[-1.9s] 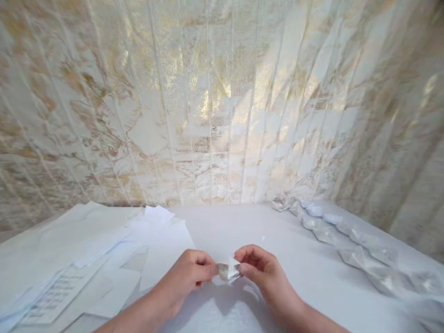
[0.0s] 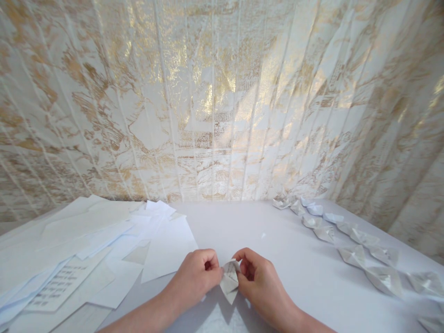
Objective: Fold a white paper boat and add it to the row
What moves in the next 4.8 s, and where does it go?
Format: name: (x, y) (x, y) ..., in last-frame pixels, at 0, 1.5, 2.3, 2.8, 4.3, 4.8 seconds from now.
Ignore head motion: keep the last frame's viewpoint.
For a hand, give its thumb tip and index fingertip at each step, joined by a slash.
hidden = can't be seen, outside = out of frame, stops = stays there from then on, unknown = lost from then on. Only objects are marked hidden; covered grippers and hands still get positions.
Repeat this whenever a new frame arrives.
white paper boat: (230, 280) (226, 282) (228, 275) (227, 273) (227, 274) (220, 272)
left hand: (219, 271)/(213, 278) (216, 279)/(225, 272) (215, 283)/(227, 291) (213, 282)/(223, 291) (219, 273)/(225, 285) (225, 284)/(229, 264)
right hand: (238, 275)/(231, 268) (241, 275)/(236, 276) (235, 284)/(229, 273) (240, 286)/(237, 289) (234, 275)/(228, 283) (234, 274)/(232, 284)

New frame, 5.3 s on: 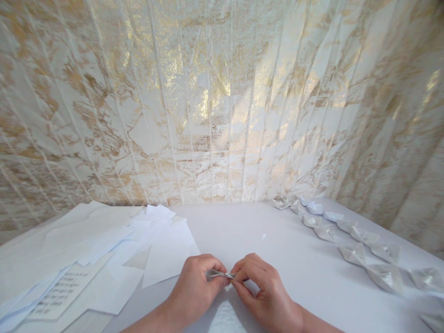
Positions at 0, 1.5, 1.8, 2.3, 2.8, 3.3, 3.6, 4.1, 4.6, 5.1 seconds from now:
white paper boat: (223, 276) (226, 273) (225, 279) (222, 286) (223, 280) (224, 273) (225, 272) (230, 263) (284, 206) (285, 212)
left hand: (226, 276)/(230, 282) (221, 278)/(227, 272) (219, 268)/(222, 273) (211, 275)/(216, 282) (217, 272)/(216, 276) (219, 268)/(217, 271) (220, 270)/(218, 273) (220, 263)/(220, 267) (192, 272)/(202, 263) (171, 277)/(181, 260)
right hand: (236, 279)/(235, 291) (248, 277)/(235, 286) (250, 283)/(230, 288) (247, 285)/(229, 294) (249, 285)/(228, 277) (235, 278)/(233, 292) (236, 275)/(234, 288) (239, 268)/(241, 279) (283, 217)/(284, 212) (263, 225)/(259, 223)

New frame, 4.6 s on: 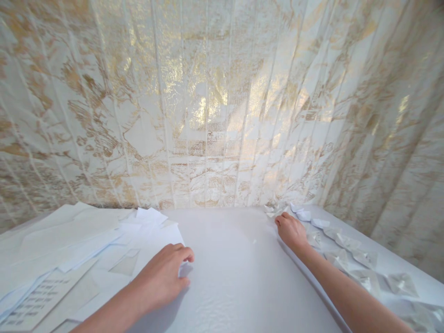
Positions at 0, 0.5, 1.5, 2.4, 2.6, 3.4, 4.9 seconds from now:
small off-white paper sheets: hidden (100, 223) (95, 226) (179, 247) stops
left hand: (181, 279)/(192, 269) (159, 284)/(170, 266) (94, 237)/(99, 215) (179, 270)/(184, 261) (183, 275)/(187, 253) (178, 271)/(183, 265) (169, 256)/(174, 262)
right hand: (274, 223)/(275, 218) (254, 231)/(250, 228) (219, 280)/(216, 291) (221, 279)/(217, 289) (221, 279)/(216, 289) (205, 274)/(207, 276) (215, 250)/(202, 244)

